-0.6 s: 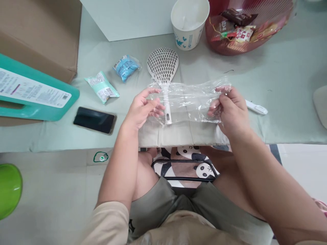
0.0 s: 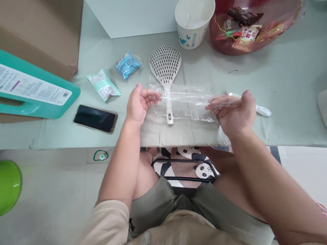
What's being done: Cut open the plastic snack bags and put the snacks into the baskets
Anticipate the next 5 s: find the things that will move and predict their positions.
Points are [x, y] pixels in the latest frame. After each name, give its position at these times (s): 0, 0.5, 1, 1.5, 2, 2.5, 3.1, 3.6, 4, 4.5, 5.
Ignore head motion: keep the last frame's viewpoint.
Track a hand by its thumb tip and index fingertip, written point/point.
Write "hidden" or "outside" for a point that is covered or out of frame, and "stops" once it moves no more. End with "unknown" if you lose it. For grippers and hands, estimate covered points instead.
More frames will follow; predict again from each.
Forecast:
clear plastic wrap: [188, 104] [187, 103] [187, 101] [188, 101] [183, 104] [179, 102] [173, 111] [199, 104] [184, 115] [194, 111] [194, 111]
left hand: [147, 80]/[156, 96] [159, 101]/[158, 88] [164, 99]/[152, 78] [158, 97]/[156, 94] [159, 97]/[151, 89] [152, 92]/[149, 93] [159, 88]/[149, 78] [185, 113]/[179, 117] [186, 104]/[193, 110] [192, 123]/[186, 127] [195, 122]/[202, 108]
right hand: [235, 87]/[215, 105] [208, 105]/[216, 93] [205, 102]/[212, 104] [216, 95]/[218, 96] [203, 106]/[206, 104] [205, 107]/[205, 109] [185, 138]/[185, 144] [211, 102]/[198, 94] [194, 123]/[194, 131] [197, 129]/[180, 110] [195, 126]/[191, 122]

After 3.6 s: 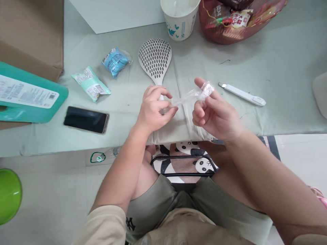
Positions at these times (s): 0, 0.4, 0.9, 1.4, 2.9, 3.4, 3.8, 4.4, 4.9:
clear plastic wrap: [190, 97] [176, 110] [186, 106] [186, 105] [169, 102] [152, 59] hidden hidden hidden
left hand: [177, 109]/[171, 113] [175, 98]/[184, 105] [185, 118]/[180, 123] [187, 116]/[194, 102] [178, 104]/[172, 103] [163, 61]/[151, 63] outside [112, 81]/[120, 85] [115, 96]/[109, 90]
right hand: [202, 94]/[189, 87] [187, 118]/[187, 126] [190, 124]/[171, 106] [188, 121]/[184, 117] [179, 113]/[170, 108] [184, 109]/[175, 104] [177, 110]/[171, 96] [162, 113]/[155, 105] [158, 112]/[153, 108]

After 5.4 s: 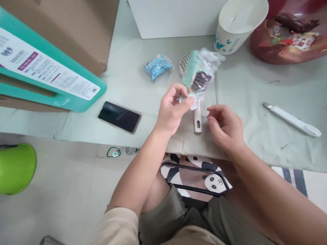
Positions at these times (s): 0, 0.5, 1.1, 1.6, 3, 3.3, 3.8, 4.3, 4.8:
clear plastic wrap: [203, 70] [243, 96] [238, 90] [233, 92] [240, 87] [232, 80] [224, 79] [225, 77] [207, 61]
mint green snack packet: [196, 73] [235, 97] [233, 92] [225, 99] [231, 93] [222, 90] [216, 90] [218, 87] [201, 75]
white utility knife: [292, 120] [292, 120] [276, 109] [264, 119] [257, 123] [247, 123] [239, 127] [234, 127] [234, 127]
small dark brown snack: [201, 81] [232, 104] [229, 97] [229, 95] [232, 95] [226, 90] [220, 86] [220, 84] [206, 70]
left hand: [197, 94]/[185, 98] [237, 115]/[220, 92] [244, 102]/[225, 83] [229, 85]/[227, 80] [239, 109]/[225, 81] [233, 104]/[217, 78] [225, 101]/[213, 77] [223, 99]/[215, 82] [211, 87]/[203, 53]
right hand: [209, 119]/[206, 113] [235, 118]/[237, 119] [275, 115]/[271, 108] [256, 116]/[244, 125] [249, 114]/[235, 128] [235, 119]/[228, 130] [224, 124]/[221, 134] [222, 128]/[218, 135] [224, 127]/[218, 135]

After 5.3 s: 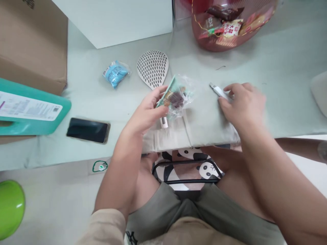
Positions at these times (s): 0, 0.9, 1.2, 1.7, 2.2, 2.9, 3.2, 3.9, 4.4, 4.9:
clear plastic wrap: [178, 95] [171, 91] [171, 91] [183, 113] [187, 121] [187, 105] [185, 100] [188, 99] [175, 96] [165, 103]
mint green snack packet: [173, 95] [167, 98] [168, 99] [179, 115] [184, 114] [179, 108] [178, 102] [193, 97] [210, 90] [213, 77]
white utility knife: [221, 93] [230, 99] stops
small dark brown snack: [176, 100] [169, 88] [170, 92] [183, 112] hidden hidden hidden hidden hidden hidden
left hand: [171, 112]/[173, 89] [168, 83]/[171, 83] [171, 88]/[170, 83] [186, 109]/[186, 101] [184, 105]/[183, 106] [173, 102]/[175, 104] [170, 95]/[176, 93] [171, 89]/[187, 85] [155, 88]/[164, 79] [144, 92]/[155, 83]
right hand: [222, 99]/[223, 93] [186, 125]/[184, 131] [185, 126]/[188, 127] [202, 107]/[201, 109] [201, 100]/[201, 97] [205, 101]/[204, 102] [207, 103]/[207, 98] [195, 103]/[203, 91] [209, 97]/[215, 90] [218, 89]/[225, 88]

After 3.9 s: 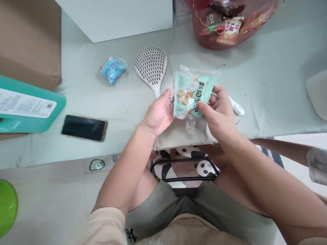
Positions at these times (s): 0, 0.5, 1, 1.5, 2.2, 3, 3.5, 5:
clear plastic wrap: [188, 97] [174, 94] [164, 100] [163, 97] [164, 99] [179, 111] [192, 98] [178, 94]
mint green snack packet: [193, 95] [211, 88] [209, 75] [224, 57] [232, 14] stops
left hand: [171, 87]/[186, 83] [154, 85]/[164, 76] [143, 89]/[155, 80] [143, 87]/[153, 79] [146, 86]/[155, 79] [155, 88]/[165, 88] [171, 101]/[166, 101] [151, 78]/[150, 95]
right hand: [195, 101]/[203, 89] [209, 95]/[215, 89] [218, 87]/[225, 86] [239, 63]/[241, 67] [245, 38]/[243, 42] [201, 98]/[203, 106] [219, 89]/[219, 99] [207, 106]/[204, 105]

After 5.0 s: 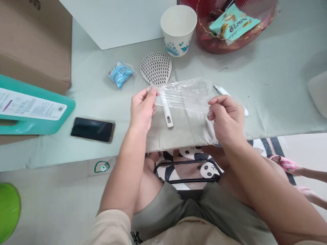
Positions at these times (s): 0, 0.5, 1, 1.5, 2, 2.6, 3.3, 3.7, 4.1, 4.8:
clear plastic wrap: [184, 95] [173, 112] [177, 125] [179, 115] [178, 100] [181, 106] [178, 95] [183, 98] [178, 98] [186, 98]
left hand: [159, 81]/[157, 97] [142, 85]/[149, 101] [161, 94]/[160, 101] [157, 83]/[150, 97] [162, 91]/[155, 93] [159, 96]/[159, 95] [134, 88]/[154, 95] [157, 89]/[151, 89] [161, 100]/[150, 79] [165, 101]/[161, 101]
right hand: [212, 106]/[209, 105] [210, 106]/[209, 93] [198, 101]/[201, 107] [196, 107]/[202, 108] [190, 103]/[193, 103] [202, 96]/[205, 96] [202, 100]/[205, 98] [211, 93]/[216, 97] [195, 99]/[201, 92] [202, 89]/[209, 95]

